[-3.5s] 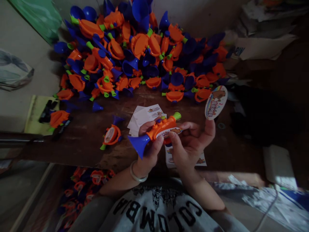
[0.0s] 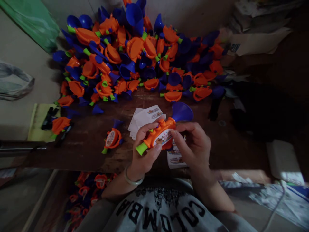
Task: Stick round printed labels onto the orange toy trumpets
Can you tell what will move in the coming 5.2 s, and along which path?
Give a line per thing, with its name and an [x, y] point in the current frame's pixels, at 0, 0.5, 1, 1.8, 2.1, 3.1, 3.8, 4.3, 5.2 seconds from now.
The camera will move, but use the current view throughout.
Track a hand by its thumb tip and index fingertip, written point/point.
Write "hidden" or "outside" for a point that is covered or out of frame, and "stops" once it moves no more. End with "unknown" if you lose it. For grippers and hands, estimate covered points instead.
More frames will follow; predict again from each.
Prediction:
orange toy trumpet: [160, 135] [161, 136] [102, 129] [91, 132] stops
orange toy trumpet: [173, 96] [173, 96] [173, 96] [173, 96] [173, 96] [173, 96] [173, 96] [173, 96] [161, 114]
white sticker sheet: [148, 116] [148, 116] [150, 121] [154, 121] [159, 125] [153, 136] [154, 125] [152, 128] [137, 121]
oval printed label: [164, 138] [163, 138] [124, 135] [89, 132] stops
oval printed label: hidden hidden hidden hidden hidden [160, 138] [160, 117] [188, 87] [196, 92]
left hand: [161, 145]/[156, 126] [161, 147]/[155, 129] [112, 131]/[106, 121] [153, 106]/[154, 97] [157, 109]/[160, 96] [151, 119]/[149, 106] [155, 123]/[156, 112] [154, 109]/[159, 107] [174, 138]/[154, 109]
right hand: [171, 132]/[175, 132] [173, 126]/[184, 115] [163, 122]/[168, 114] [161, 126]/[161, 113] [163, 116]/[162, 108] [158, 150]/[154, 161] [165, 133]/[158, 125] [176, 117]/[178, 98] [171, 115]/[195, 93]

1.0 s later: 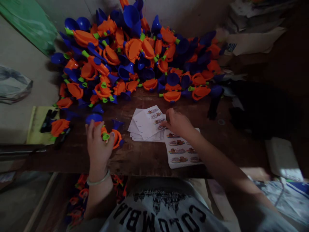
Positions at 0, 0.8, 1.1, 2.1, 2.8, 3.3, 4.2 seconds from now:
orange toy trumpet: [101, 131] [91, 133] stops
orange toy trumpet: [172, 96] [172, 96] [172, 96] [172, 96] [172, 96] [172, 96] [160, 114]
white sticker sheet: [150, 121] [154, 122] [159, 125] [153, 136] [153, 125] [151, 128] [136, 122]
oval printed label: [124, 136] [88, 134] stops
oval printed label: hidden hidden hidden [160, 138] [160, 117] [186, 87] [195, 92]
left hand: [112, 133]/[106, 122] [152, 107]/[153, 98] [157, 109]/[160, 96] [151, 119]/[148, 106] [155, 123]/[155, 112] [154, 110]/[158, 107] [174, 138]/[153, 110]
right hand: [162, 122]/[167, 114] [161, 126]/[161, 113] [162, 116]/[162, 108] [159, 150]/[155, 161] [165, 133]/[158, 125] [175, 116]/[177, 98] [170, 115]/[194, 93]

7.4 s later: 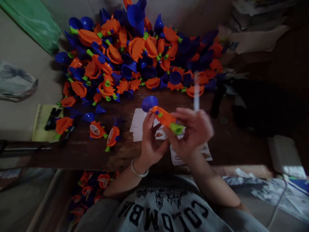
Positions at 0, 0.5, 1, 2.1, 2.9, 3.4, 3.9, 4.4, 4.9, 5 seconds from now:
orange toy trumpet: [165, 118] [157, 126] [159, 126] [135, 128] [93, 142] stops
white sticker sheet: [141, 125] [141, 125] [141, 125] [141, 125] [144, 126] [146, 138] [149, 131] [144, 127] stops
oval printed label: [196, 93] [161, 131] [161, 130] [140, 129] [91, 142] stops
oval printed label: hidden hidden hidden hidden hidden [154, 132] [155, 133] [186, 102] [169, 114] [167, 112]
left hand: [169, 139]/[154, 116] [158, 138]/[152, 114] [160, 139]/[154, 116] [134, 134]/[126, 122] [149, 140]/[148, 127] [147, 117]/[144, 111] [148, 117]/[150, 113] [138, 109]/[138, 106] [140, 109]/[140, 107] [140, 110]/[142, 109]
right hand: [166, 129]/[186, 110] [167, 123]/[171, 123] [167, 123]/[171, 122] [165, 117]/[177, 96] [153, 126]/[153, 113] [159, 131]/[160, 120] [165, 129]/[160, 132] [172, 138]/[186, 120] [166, 138]/[173, 121] [166, 136]/[171, 120]

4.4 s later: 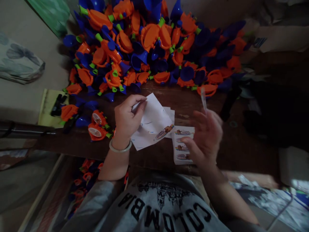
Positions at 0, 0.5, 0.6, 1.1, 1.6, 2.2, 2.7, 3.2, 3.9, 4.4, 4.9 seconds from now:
orange toy trumpet: [208, 90] [208, 90] [208, 90] [208, 90] [208, 90] [208, 90] [208, 90] [208, 90] [212, 84] [211, 99] [167, 126]
white sticker sheet: [151, 122] [153, 124] [153, 125] [154, 125] [155, 126] [154, 125] [154, 127] [153, 118] [151, 119] [148, 117] [148, 117]
oval printed label: [164, 132] [167, 137] [167, 137] [166, 135] [168, 138] [167, 138] [166, 137] [185, 116] [199, 80] [242, 74] [213, 109]
oval printed label: [204, 100] [180, 112] [178, 109] [178, 126] [177, 116] [183, 120] [178, 126] [207, 104] [205, 74] [269, 71] [268, 106]
left hand: [146, 103]/[147, 100] [148, 103]/[149, 102] [149, 104]/[150, 103] [150, 106]/[152, 105] [151, 104]/[152, 103] [152, 104]/[153, 102] [153, 105]/[153, 103] [156, 102]/[157, 102] [168, 134]/[163, 114] [178, 131]/[170, 107] [158, 131]/[161, 107]
right hand: [181, 137]/[201, 121] [173, 136]/[185, 120] [173, 135]/[182, 119] [174, 140]/[174, 135] [171, 138]/[179, 121] [174, 138]/[180, 127] [173, 137]/[175, 130] [190, 126]/[191, 116] [205, 92]/[199, 86] [224, 97]/[272, 70] [206, 124]/[262, 109]

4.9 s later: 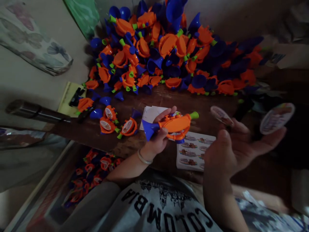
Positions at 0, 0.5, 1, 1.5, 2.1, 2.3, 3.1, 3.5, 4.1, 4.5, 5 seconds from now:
orange toy trumpet: [176, 126] [182, 131] [183, 130] [182, 129] [183, 129] [183, 130] [184, 122] [180, 130] [179, 129] [178, 128] [176, 128]
oval printed label: [222, 116] [182, 138] [183, 137] [182, 136] [181, 134] [182, 135] hidden hidden hidden hidden hidden
oval printed label: [277, 118] [239, 107] [224, 105] [222, 104] [232, 102] [234, 101] [201, 111] [186, 136] [179, 135] [179, 134] [178, 131]
left hand: [167, 130]/[171, 109] [182, 152]/[179, 119] [185, 149]/[181, 122] [181, 143]/[179, 122] [178, 141]/[177, 122] [178, 141]/[178, 123] [183, 145]/[174, 117] [177, 141]/[172, 118] [178, 143]/[175, 120] [177, 139]/[174, 120] [175, 139]/[172, 122]
right hand: [213, 129]/[271, 120] [191, 135]/[245, 113] [191, 135]/[229, 109] [190, 134]/[228, 108] [189, 131]/[234, 109] [189, 131]/[236, 110] [179, 141]/[208, 126] [196, 131]/[198, 130] [187, 131]/[191, 130] [186, 131]/[187, 130] [184, 127]/[226, 105]

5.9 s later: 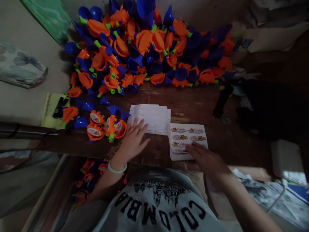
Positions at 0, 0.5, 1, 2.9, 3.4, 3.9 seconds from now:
full sheet of printed labels: [188, 140] [187, 139] [181, 132] [172, 132] [171, 132] [173, 127]
left hand: [147, 138]/[148, 125] [165, 131]/[167, 127] [169, 137]/[171, 129] [161, 128]/[166, 124] [163, 127]/[167, 123] [163, 126]/[168, 121]
right hand: [192, 156]/[184, 149] [205, 150]/[192, 150] [195, 144]/[198, 128] [184, 47]/[186, 46] [198, 50]/[199, 55] [164, 69]/[162, 68]

